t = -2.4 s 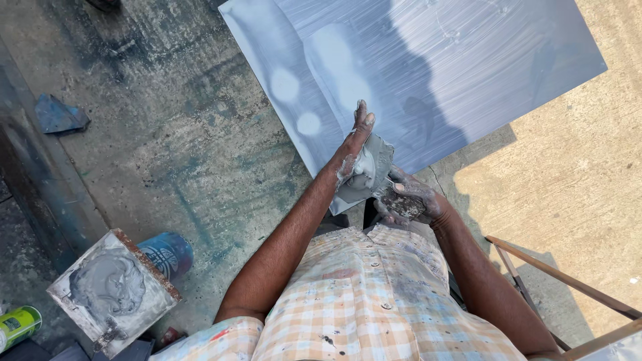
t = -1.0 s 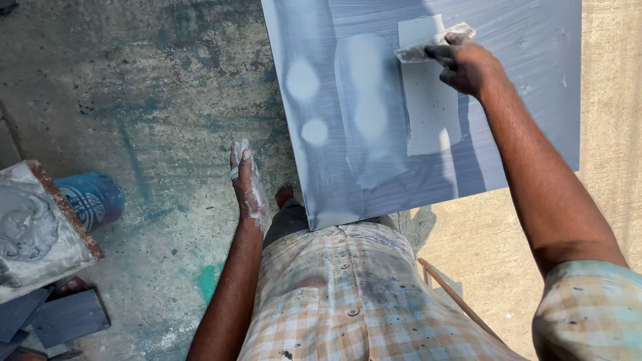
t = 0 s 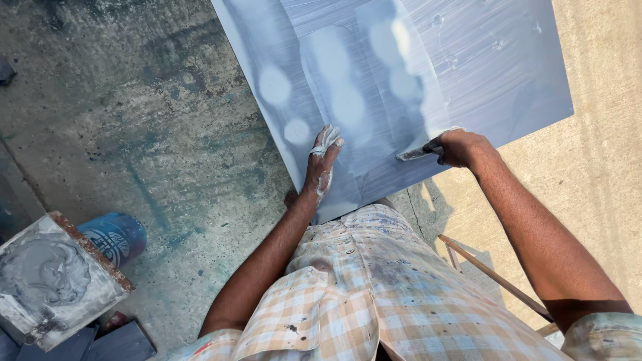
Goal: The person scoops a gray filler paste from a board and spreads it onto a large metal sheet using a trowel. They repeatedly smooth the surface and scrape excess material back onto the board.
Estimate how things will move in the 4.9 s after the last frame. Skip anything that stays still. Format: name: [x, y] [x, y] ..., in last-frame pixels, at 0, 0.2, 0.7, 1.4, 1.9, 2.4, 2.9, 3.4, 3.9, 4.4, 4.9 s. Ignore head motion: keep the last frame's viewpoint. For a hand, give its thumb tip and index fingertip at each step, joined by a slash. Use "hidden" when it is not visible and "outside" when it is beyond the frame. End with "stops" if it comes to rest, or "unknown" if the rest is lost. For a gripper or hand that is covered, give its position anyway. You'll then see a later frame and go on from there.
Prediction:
metal putty knife (trowel): [426, 149] [434, 151] [409, 71] [417, 146] [368, 159] [434, 139] [498, 166] [504, 158] [490, 109] [461, 128] outside
left hand: [339, 141]/[328, 125] [388, 121]/[380, 104] [313, 77]/[343, 48] [196, 193]/[218, 166] [243, 174]/[288, 170] [333, 178]/[351, 179] [368, 150]/[388, 159] [359, 159]/[400, 157] [439, 114]/[434, 104] [415, 46]/[358, 56] [333, 138]/[300, 142]
right hand: [444, 160]/[439, 150] [453, 175]/[442, 142] [423, 101]/[405, 65] [419, 171]/[428, 153] [378, 192]/[363, 158] [455, 168]/[430, 157] [516, 182]/[481, 174] [534, 176]/[493, 162] [512, 135]/[473, 112] [494, 131]/[450, 131] [442, 32]/outside

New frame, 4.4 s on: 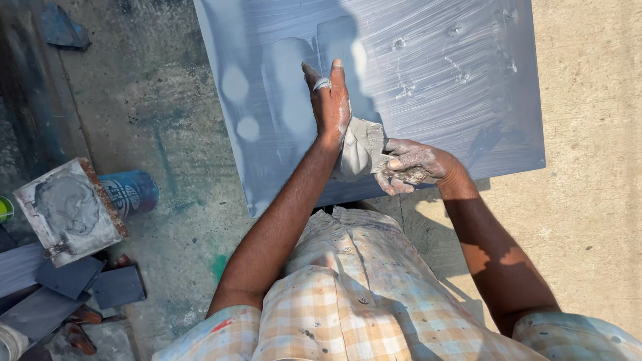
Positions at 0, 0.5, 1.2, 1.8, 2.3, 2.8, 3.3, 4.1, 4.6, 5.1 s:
metal putty knife (trowel): [369, 150] [397, 18] [432, 126] [400, 35] [432, 166] [401, 141] [475, 70] [417, 173] [447, 154] [498, 152]
left hand: [345, 66]/[308, 68] [264, 137]/[250, 137] [196, 168]/[199, 159] [214, 184]/[215, 170] [343, 154]/[337, 134] [389, 105]/[427, 112] [359, 112]/[388, 113] [358, 117]/[379, 119] [392, 91]/[416, 124] [470, 100]/[496, 112]
right hand: [393, 160]/[366, 153] [411, 57]/[395, 22] [442, 151]/[429, 122] [425, 42]/[416, 25] [456, 178]/[458, 168] [398, 181]/[398, 146] [476, 107]/[475, 71] [412, 197]/[427, 173] [450, 190]/[439, 159] [514, 196]/[482, 155]

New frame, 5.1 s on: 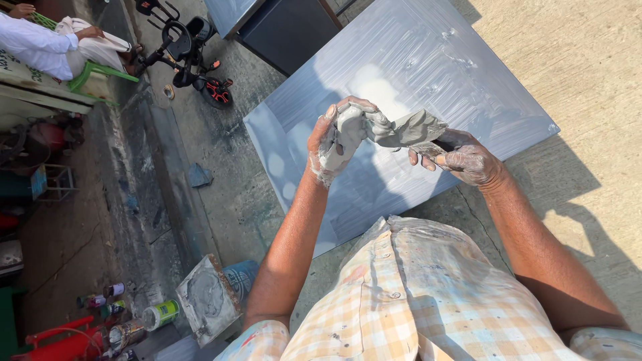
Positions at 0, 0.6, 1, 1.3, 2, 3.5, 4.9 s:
metal putty knife (trowel): [416, 133] [412, 146] [401, 191] [350, 191] [391, 112] [415, 139] [473, 116]
left hand: [328, 109]/[371, 108] [394, 107]/[399, 99] [351, 129]/[359, 120] [319, 189]/[353, 159] [304, 205]/[322, 186] [380, 143]/[405, 132] [316, 180]/[316, 180]
right hand: [442, 160]/[414, 141] [433, 155]/[416, 148] [428, 186]/[407, 180] [388, 209]/[349, 193] [414, 117]/[406, 104] [421, 167]/[423, 143] [492, 125]/[471, 108]

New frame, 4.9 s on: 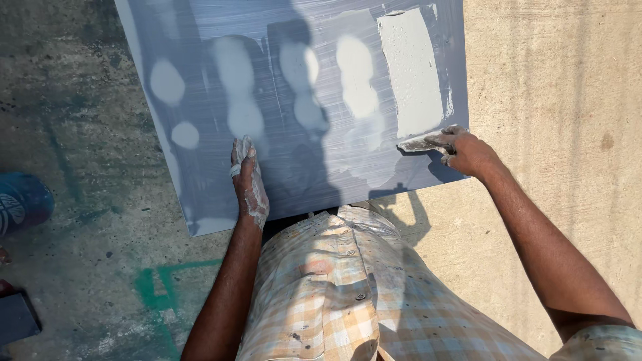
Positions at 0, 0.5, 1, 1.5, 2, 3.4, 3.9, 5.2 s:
metal putty knife (trowel): [429, 142] [386, 4] [427, 156] [408, 139] [416, 171] [479, 182] [492, 221] [495, 104]
left hand: [254, 153]/[239, 141] [251, 170]/[234, 155] [343, 146]/[329, 127] [383, 104]/[411, 107] [337, 129]/[351, 120] [413, 190]/[404, 160] [424, 234]/[382, 232] [433, 280]/[409, 272]
right hand: [442, 161]/[430, 133] [411, 22]/[407, 3] [444, 172]/[438, 158] [417, 178]/[414, 150] [416, 187]/[424, 168] [504, 209]/[467, 181] [527, 213]/[485, 207] [519, 104]/[489, 103]

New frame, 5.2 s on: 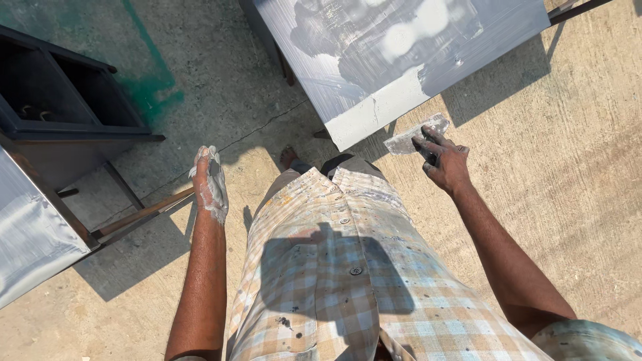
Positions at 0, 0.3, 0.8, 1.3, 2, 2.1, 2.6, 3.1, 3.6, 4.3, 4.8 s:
metal putty knife (trowel): [416, 137] [429, 66] [460, 44] [494, 72] [498, 25] [485, 18] [514, 3] [495, 77] [342, 130] [467, 47] [567, 7]
left hand: [206, 148]/[204, 142] [254, 116]/[241, 107] [337, 124]/[332, 110] [437, 72]/[438, 67] [428, 33]/[378, 33] [403, 52]/[358, 54] [288, 125]/[265, 128] [246, 214]/[244, 209] [263, 237]/[253, 229] [376, 155]/[363, 144] [498, 16]/[480, 9]
right hand: [425, 162]/[415, 128] [438, 102]/[428, 70] [468, 85]/[458, 52] [505, 109]/[497, 69] [503, 52]/[494, 19] [489, 56]/[483, 23] [521, 45]/[516, 10] [509, 109]/[491, 84] [375, 132]/[356, 139] [500, 52]/[483, 56] [591, 17]/[566, 6]

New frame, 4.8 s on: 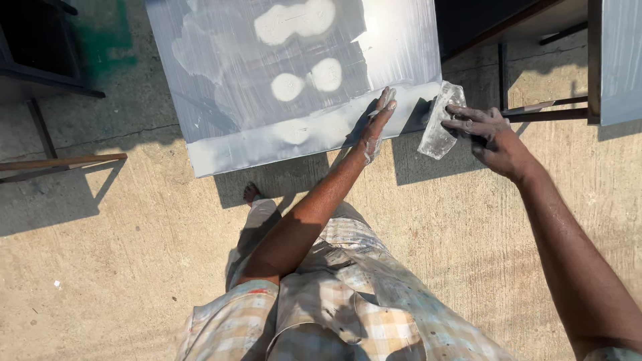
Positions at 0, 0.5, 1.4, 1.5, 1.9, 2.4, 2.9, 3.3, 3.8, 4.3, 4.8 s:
metal putty knife (trowel): [443, 120] [388, 121] [402, 141] [426, 106] [448, 174] [232, 187] [149, 76] [125, 132] [383, 161] [179, 205] [189, 184]
left hand: [385, 104]/[386, 90] [291, 85]/[327, 63] [377, 89]/[408, 71] [362, 76]/[393, 54] [224, 140]/[251, 117] [117, 151]/[153, 99] [69, 171]/[101, 144] [100, 155]/[135, 137] [36, 171]/[94, 139] [88, 183]/[113, 163] [216, 117]/[214, 91]
right hand: [462, 138]/[441, 119] [400, 155]/[381, 128] [411, 171]/[412, 138] [430, 138]/[432, 111] [466, 175]/[466, 160] [275, 213]/[240, 178] [177, 104]/[168, 76] [151, 168]/[137, 149] [363, 188]/[378, 161] [196, 221]/[204, 196] [194, 205]/[200, 175]

